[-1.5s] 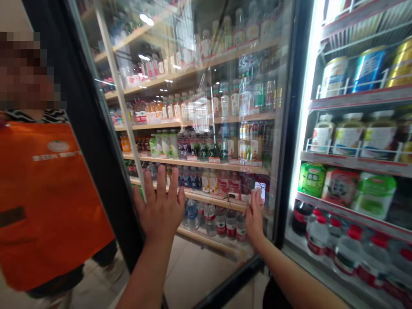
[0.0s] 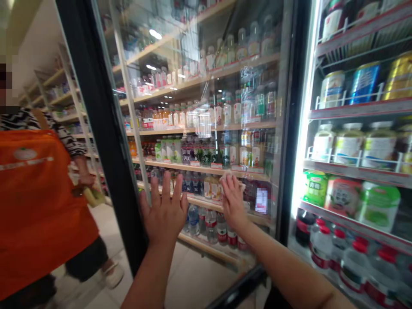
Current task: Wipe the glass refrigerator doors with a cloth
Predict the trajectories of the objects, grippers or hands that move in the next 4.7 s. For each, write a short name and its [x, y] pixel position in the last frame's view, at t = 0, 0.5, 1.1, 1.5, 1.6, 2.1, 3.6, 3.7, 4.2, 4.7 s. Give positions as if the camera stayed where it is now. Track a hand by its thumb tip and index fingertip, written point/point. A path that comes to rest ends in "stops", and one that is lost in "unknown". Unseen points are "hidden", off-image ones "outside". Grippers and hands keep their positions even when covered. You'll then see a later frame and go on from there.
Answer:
small pale pink cloth: [230, 183] [270, 195] [223, 184] [274, 177] [273, 182] [230, 153] [247, 183] [236, 180] [203, 176] [185, 147]
right hand: [228, 197]/[223, 180] [264, 199]/[270, 186] [221, 196]/[213, 179] [268, 178]/[272, 166] [267, 188]/[272, 175] [229, 167]/[223, 150] [243, 192]/[243, 176] [232, 188]/[227, 173] [204, 193]/[193, 177] [182, 169]/[167, 148]

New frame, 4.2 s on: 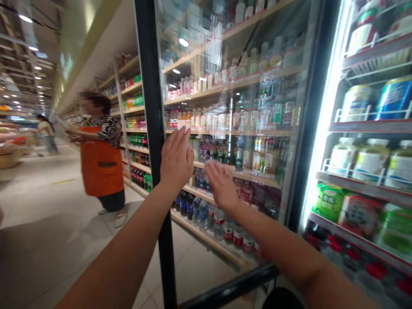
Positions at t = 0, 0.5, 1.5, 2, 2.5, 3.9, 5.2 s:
small pale pink cloth: [217, 173] [205, 147] [266, 134] [263, 109] [268, 107] [251, 122] [258, 163]
left hand: [193, 147]/[192, 129] [168, 139]/[171, 120] [203, 163]/[197, 142] stops
right hand: [216, 186]/[209, 173] [201, 165]/[192, 148] [258, 135]/[266, 123] [258, 117]/[261, 102] [261, 107]/[269, 94] [244, 134]/[246, 118] [248, 177]/[251, 162]

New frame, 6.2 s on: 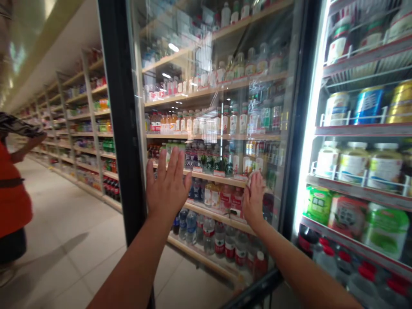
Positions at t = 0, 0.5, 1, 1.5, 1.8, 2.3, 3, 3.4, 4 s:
small pale pink cloth: [256, 182] [227, 196] [256, 182] [231, 192] [232, 179] [250, 164] [250, 163] [244, 167] [255, 160]
right hand: [244, 195]/[249, 180] [228, 201]/[223, 186] [242, 196]/[248, 181] [234, 194]/[229, 180] [234, 185]/[231, 170] [241, 177]/[242, 161] [238, 178]/[240, 160] [237, 179]/[238, 161] [244, 172]/[249, 154]

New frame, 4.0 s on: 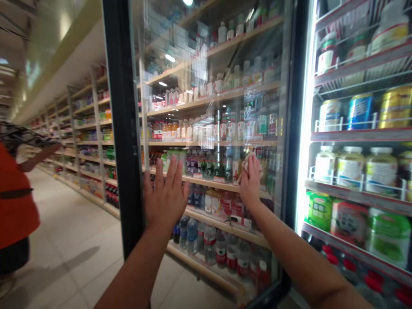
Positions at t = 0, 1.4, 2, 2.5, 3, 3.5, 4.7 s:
small pale pink cloth: [250, 167] [261, 172] [261, 188] [236, 206] [229, 208] [247, 188] [213, 168]
left hand: [187, 183]/[182, 161] [187, 183]/[183, 161] [188, 184]/[184, 161] [188, 184]/[184, 161] [188, 184]/[183, 161] [189, 188]/[182, 165] [163, 276]/[155, 251]
right hand: [241, 178]/[245, 161] [251, 181]/[256, 166] [255, 195]/[261, 180] [236, 210]/[232, 196] [227, 218]/[218, 205] [241, 204]/[241, 188] [207, 183]/[204, 162]

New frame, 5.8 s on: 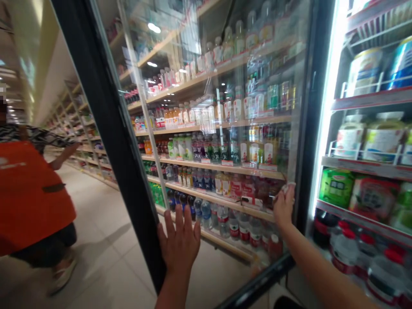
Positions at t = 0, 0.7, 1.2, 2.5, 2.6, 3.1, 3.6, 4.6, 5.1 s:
small pale pink cloth: [287, 192] [245, 193] [255, 185] [257, 191] [248, 194] [262, 185] [245, 198] [260, 187] [242, 200]
right hand: [281, 192]/[293, 180] [244, 201]/[241, 185] [249, 196]/[249, 181] [250, 199]/[254, 183] [245, 201]/[244, 186] [254, 197]/[260, 182] [244, 206]/[239, 192] [253, 199]/[257, 183] [241, 208]/[233, 195]

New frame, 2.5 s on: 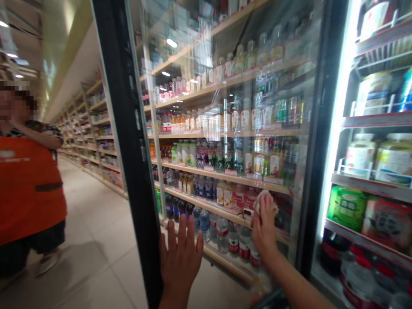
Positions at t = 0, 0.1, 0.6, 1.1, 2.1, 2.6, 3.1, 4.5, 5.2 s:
small pale pink cloth: [265, 204] [255, 207] [271, 198] [252, 212] [269, 201] [249, 213] [270, 197] [257, 201] [255, 204]
right hand: [257, 212]/[262, 196] [252, 215]/[252, 198] [261, 211]/[269, 195] [250, 220]/[246, 205] [260, 213]/[266, 196] [247, 222]/[240, 207] [260, 209]/[264, 191] [252, 213]/[250, 195] [252, 215]/[247, 199]

